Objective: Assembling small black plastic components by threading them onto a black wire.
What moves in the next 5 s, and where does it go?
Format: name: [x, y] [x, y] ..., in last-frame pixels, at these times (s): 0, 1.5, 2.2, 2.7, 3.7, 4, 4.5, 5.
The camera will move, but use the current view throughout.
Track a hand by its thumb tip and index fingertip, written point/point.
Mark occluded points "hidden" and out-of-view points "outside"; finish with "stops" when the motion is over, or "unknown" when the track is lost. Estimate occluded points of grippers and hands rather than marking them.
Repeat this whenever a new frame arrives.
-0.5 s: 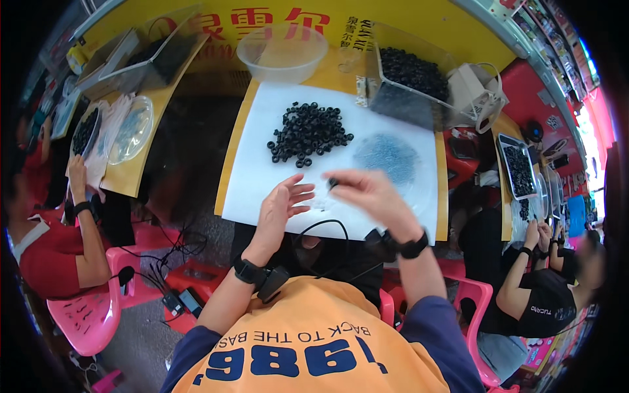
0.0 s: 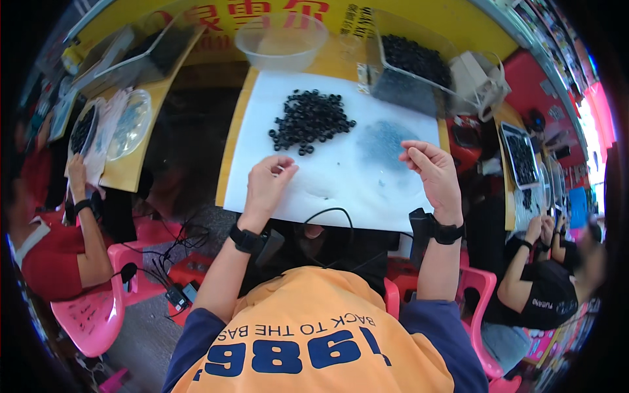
left hand: [293, 167]/[290, 163] [291, 184]/[292, 174] stops
right hand: [413, 150]/[403, 145] [403, 202]/[402, 198] [394, 200]/[400, 200] [401, 198]/[406, 200] [400, 199]/[399, 197] [398, 201]/[393, 200] [413, 200]/[407, 201] [425, 193]/[423, 189]

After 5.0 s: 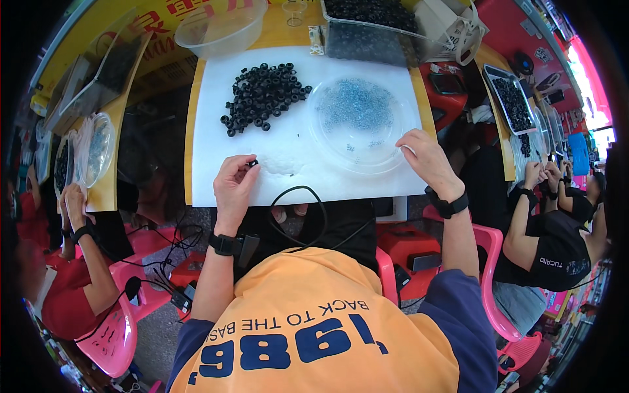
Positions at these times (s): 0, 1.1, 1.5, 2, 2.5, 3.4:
small black plastic ring: [253, 163] [279, 168] [278, 172] [260, 168] [262, 169] [266, 171]
left hand: [256, 169]/[254, 159] [272, 173]/[276, 159] [273, 177]/[276, 164] [253, 175]/[254, 163] unknown
right hand: [405, 151]/[403, 146] [305, 163]/[302, 154] [283, 174]/[278, 165] [271, 137]/[265, 129] [255, 132]/[249, 129] [286, 159]/[280, 151]

